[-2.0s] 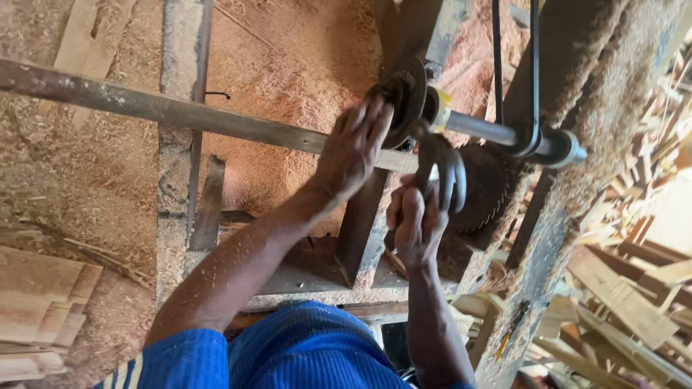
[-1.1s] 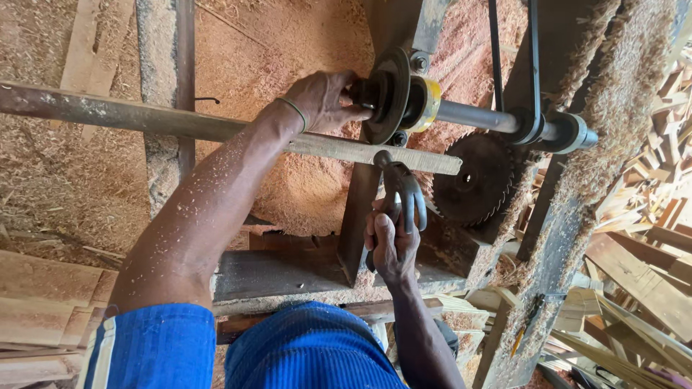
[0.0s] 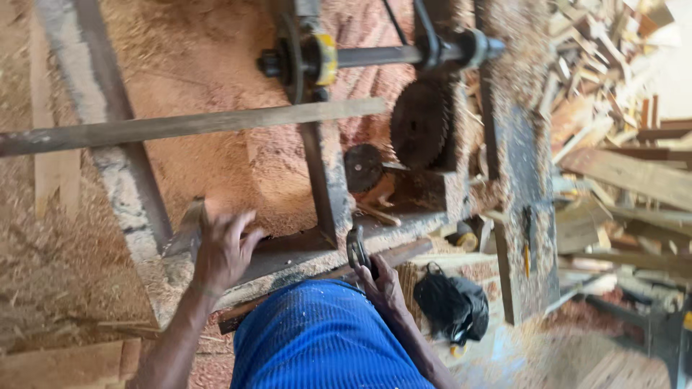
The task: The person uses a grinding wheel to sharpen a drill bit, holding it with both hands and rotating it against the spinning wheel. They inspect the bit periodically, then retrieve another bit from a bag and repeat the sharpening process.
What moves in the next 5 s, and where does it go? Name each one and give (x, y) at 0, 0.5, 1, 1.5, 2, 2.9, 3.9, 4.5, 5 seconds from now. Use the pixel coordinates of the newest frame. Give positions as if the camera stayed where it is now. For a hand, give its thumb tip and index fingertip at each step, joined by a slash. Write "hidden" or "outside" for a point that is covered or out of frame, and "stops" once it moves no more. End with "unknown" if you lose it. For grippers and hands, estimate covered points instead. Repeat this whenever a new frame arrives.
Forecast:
long wooden strip: (184, 124) (184, 124) (184, 124) (160, 90) (168, 122) (122, 117) (248, 116) (264, 113) (256, 110)
claw hammer: (359, 254) (400, 280) (382, 248) (375, 230) (377, 226) (366, 220) (390, 226) (393, 220) (406, 110)
left hand: (262, 234)/(253, 214) (262, 269)/(253, 272) (253, 252)/(244, 255) (143, 68)/(163, 90) (175, 113)/(178, 99) outside/(13, 31) (204, 100)/(221, 86) (259, 94)/(249, 100) (258, 86)/(264, 94)
right hand: (362, 263)/(364, 259) (384, 282)/(390, 286) (381, 254)/(389, 249) (369, 233)/(382, 237) (372, 233)/(383, 235) (362, 227)/(376, 226) (388, 235)/(398, 236) (386, 227)/(396, 233) (396, 126)/(390, 124)

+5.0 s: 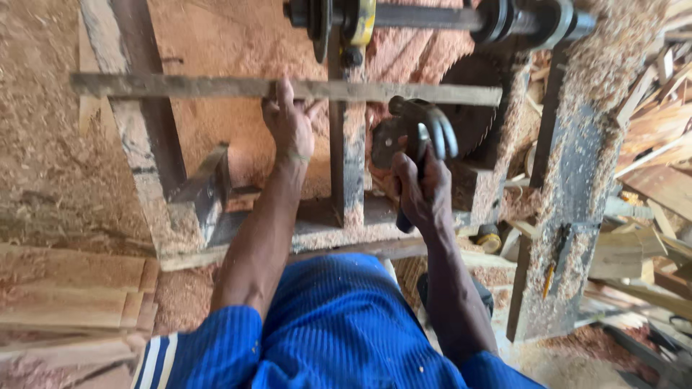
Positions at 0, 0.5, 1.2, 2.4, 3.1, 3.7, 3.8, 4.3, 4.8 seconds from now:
long wooden strip: (288, 89) (292, 88) (308, 86) (298, 84) (342, 71) stops
claw hammer: (419, 140) (439, 126) (379, 91) (118, 84) (463, 261) (537, 273) (541, 273) (551, 301) (551, 301)
left hand: (282, 78)/(290, 82) (287, 81)/(288, 82) (205, 76)/(209, 78) (147, 82)/(162, 68) (198, 76)/(209, 76) (472, 211)/(471, 203) (489, 196)/(474, 198) (482, 183)/(471, 189) (490, 194)/(481, 191)
right hand: (404, 156)/(400, 150) (408, 126)/(400, 118) (356, 105)/(364, 110) (82, 99)/(79, 69) (465, 269)/(456, 274) (549, 283)/(554, 283) (538, 274)/(534, 278) (447, 235)/(438, 234) (451, 234)/(443, 229)

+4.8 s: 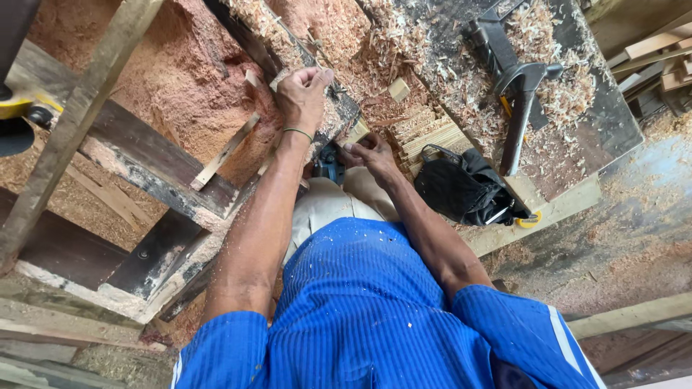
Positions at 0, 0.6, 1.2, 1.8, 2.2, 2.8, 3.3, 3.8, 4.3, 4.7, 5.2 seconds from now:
steel twist drill bit: hidden hidden hidden hidden hidden (92, 316) (18, 309) (16, 270) (46, 241) (56, 241) (54, 225)
left hand: (329, 72)/(324, 77) (326, 69)/(323, 71) (303, 66)/(300, 66) (203, 212)/(208, 211) (187, 237)/(193, 223) (118, 316)/(98, 290) outside outside (27, 260)/(12, 240) (25, 261)/(12, 247) (41, 235)/(30, 223)
right hand: (347, 145)/(355, 136) (344, 143)/(351, 135) (521, 97)/(537, 89) (570, 111)/(576, 103) (481, 65)/(491, 63) (85, 340)/(73, 307) (74, 317)/(67, 293) (54, 276)/(52, 258) (84, 263)/(84, 256) (102, 251)/(106, 254) (88, 242)/(83, 239)

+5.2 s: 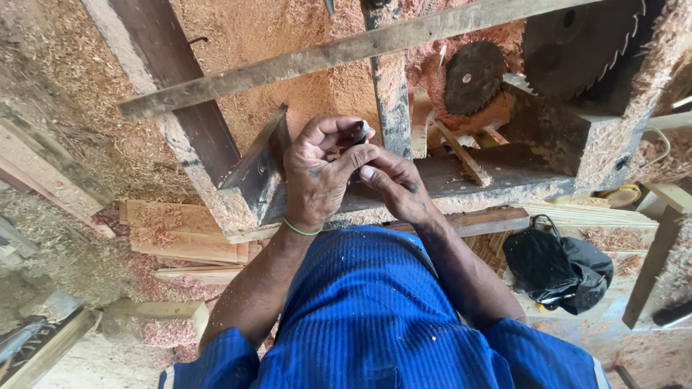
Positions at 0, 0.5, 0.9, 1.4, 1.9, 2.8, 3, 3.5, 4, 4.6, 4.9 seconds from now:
steel twist drill bit: (360, 137) (370, 52) (355, 35) (346, 33) (343, 33) (342, 27) (343, 28) (344, 31) (345, 34) (345, 32) (346, 28)
left hand: (371, 149)/(357, 125) (357, 55)/(362, 38) (347, 43)/(353, 28) (339, 43)/(346, 27) (337, 46)/(344, 30) (336, 42)/(343, 28) (336, 41)/(343, 28) (340, 46)/(346, 32) (341, 49)/(345, 34) (342, 47)/(347, 33) (342, 42)/(347, 32)
right hand: (365, 170)/(350, 159) (380, 68)/(385, 50) (370, 53)/(376, 30) (361, 51)/(367, 26) (359, 50)/(362, 25) (355, 49)/(360, 22) (355, 48)/(359, 20) (356, 47)/(359, 24) (360, 52)/(364, 29) (360, 49)/(364, 26) (358, 45)/(361, 21)

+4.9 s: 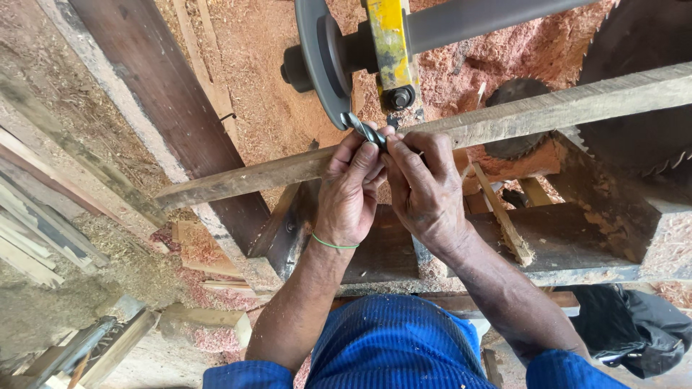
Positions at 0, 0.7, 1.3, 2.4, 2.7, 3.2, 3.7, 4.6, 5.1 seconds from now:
steel twist drill bit: (373, 135) (374, 139) (386, 329) (376, 342) (392, 267) (394, 164) (372, 138) stops
left hand: (370, 145)/(376, 132) (370, 152)/(377, 134) (387, 377)/(376, 348) (380, 377)/(373, 348) (391, 294)/(392, 269) (383, 169)/(402, 148) (367, 146)/(381, 128) stops
right hand: (386, 156)/(389, 138) (389, 160)/(393, 142) (397, 325)/(388, 310) (392, 352)/(379, 340) (404, 288)/(399, 272) (409, 188)/(418, 175) (387, 163)/(392, 145) (383, 163)/(388, 144) (384, 159)/(389, 140)

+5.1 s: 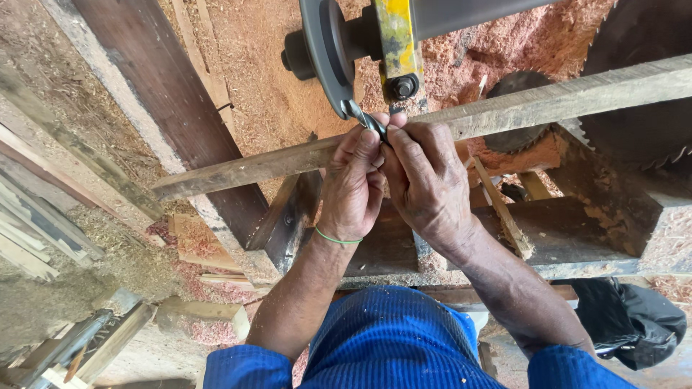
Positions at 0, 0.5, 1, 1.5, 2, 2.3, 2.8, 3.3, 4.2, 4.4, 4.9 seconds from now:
steel twist drill bit: (372, 124) (372, 130) (370, 124) (371, 128) (389, 213) (376, 257) (379, 322) (395, 312) (406, 197) (398, 168) (381, 132)
left hand: (368, 136)/(383, 119) (370, 144)/(383, 125) (368, 136)/(381, 118) (368, 141)/(380, 123) (390, 232)/(392, 202) (383, 288)/(374, 269) (389, 354)/(375, 334) (413, 337)/(388, 326) (409, 200)/(397, 182) (401, 172)/(394, 158) (376, 144)/(382, 138)
right hand: (385, 147)/(391, 127) (387, 154)/(391, 133) (385, 148)/(388, 128) (384, 152)/(388, 132) (395, 232)/(398, 215) (390, 271)/(385, 251) (389, 322)/(378, 295) (398, 314)/(393, 291) (413, 213)/(419, 196) (413, 185)/(415, 170) (392, 154)/(397, 134)

